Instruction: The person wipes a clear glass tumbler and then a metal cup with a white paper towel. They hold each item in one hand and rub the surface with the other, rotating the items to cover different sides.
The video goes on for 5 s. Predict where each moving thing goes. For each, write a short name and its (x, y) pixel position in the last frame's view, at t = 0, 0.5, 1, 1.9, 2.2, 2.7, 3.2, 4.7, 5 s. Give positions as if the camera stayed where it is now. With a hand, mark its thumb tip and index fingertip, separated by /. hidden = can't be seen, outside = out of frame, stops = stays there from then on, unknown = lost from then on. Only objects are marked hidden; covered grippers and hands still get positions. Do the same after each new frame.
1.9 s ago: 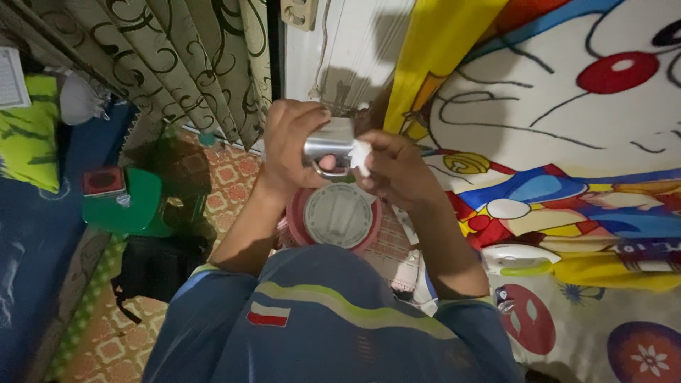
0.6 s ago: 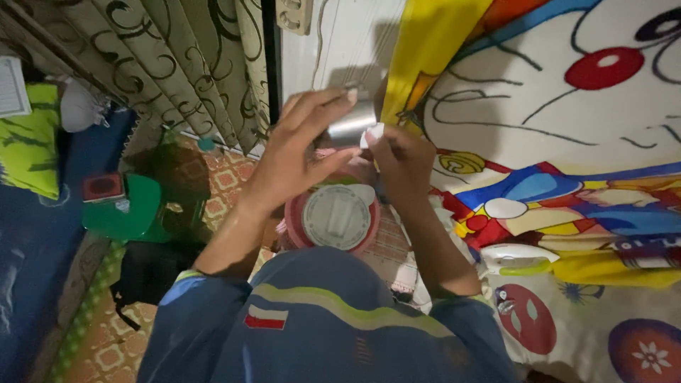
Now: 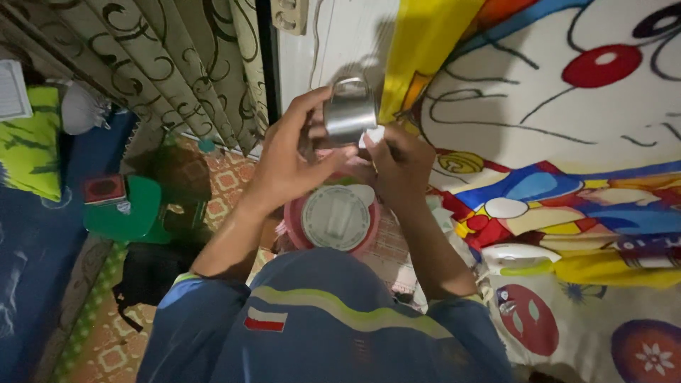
stainless steel cup with handle: (349, 118) (356, 134) (351, 132) (352, 157) (347, 159) (364, 120) (368, 114) (423, 115) (427, 116)
white paper towel: (372, 136) (387, 151) (383, 156) (373, 164) (371, 163) (383, 128) (396, 122) (436, 140) (437, 150)
left hand: (352, 153)/(333, 88) (354, 162)/(347, 107) (347, 162)/(344, 111) (341, 165)/(345, 139) (322, 134)/(366, 167) (366, 152)/(368, 96) (373, 140)/(374, 89) (417, 148)/(428, 87) (419, 142)/(421, 74)
right hand: (367, 127)/(382, 160) (379, 142)/(385, 163) (395, 137)/(380, 154) (379, 159)/(381, 177) (374, 164)/(378, 177) (389, 124)/(382, 119) (402, 121)/(392, 134) (439, 135)/(430, 137) (438, 144)/(434, 144)

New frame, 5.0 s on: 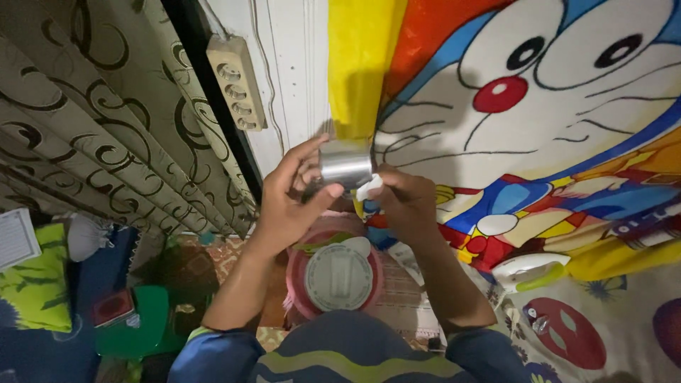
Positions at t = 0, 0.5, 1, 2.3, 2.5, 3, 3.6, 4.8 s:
stainless steel cup with handle: (346, 164) (310, 165) (312, 157) (327, 183) (334, 183) (322, 177) (322, 172) (324, 185)
white paper towel: (369, 187) (346, 169) (338, 177) (349, 172) (357, 161) (333, 180) (366, 168) (332, 173)
left hand: (340, 188)/(323, 136) (333, 184)/(296, 134) (319, 174)/(296, 132) (349, 200)/(326, 157) (348, 199)/(334, 162) (342, 196)/(323, 156) (343, 193)/(302, 158) (343, 193)/(327, 167)
right hand: (367, 182)/(366, 183) (350, 195)/(342, 179) (338, 199)/(339, 190) (355, 177)/(353, 171) (356, 170)/(358, 159) (342, 200)/(334, 192) (363, 176)/(363, 186) (338, 199)/(334, 180)

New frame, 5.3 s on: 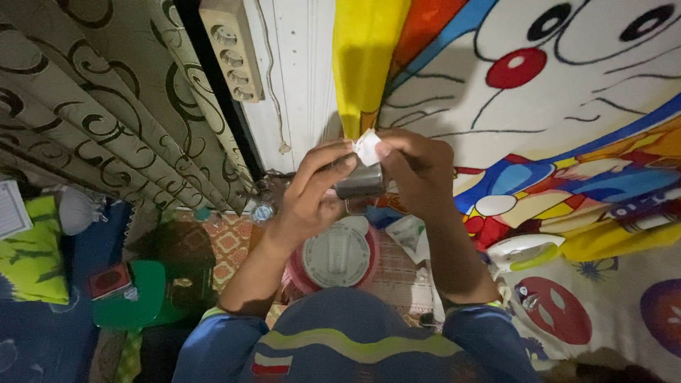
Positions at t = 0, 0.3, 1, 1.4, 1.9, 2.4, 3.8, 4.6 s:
stainless steel cup with handle: (358, 179) (355, 169) (332, 153) (333, 176) (318, 151) (348, 155) (339, 170) (298, 178)
white paper towel: (367, 147) (373, 127) (366, 161) (355, 156) (346, 153) hidden (357, 150) (306, 155)
left hand: (345, 200)/(354, 158) (366, 185)/(335, 152) (355, 194)/(305, 144) (351, 194)/(329, 140) (302, 151)/(300, 128) (344, 170)/(316, 145) (347, 191)/(325, 142) (306, 187)/(291, 153)
right hand: (382, 146)/(373, 148) (390, 139)/(377, 151) (362, 167)/(367, 167) (358, 167)/(361, 156) (351, 170)/(353, 158) (349, 172)/(362, 154) (357, 160)/(359, 150) (310, 167)/(312, 146)

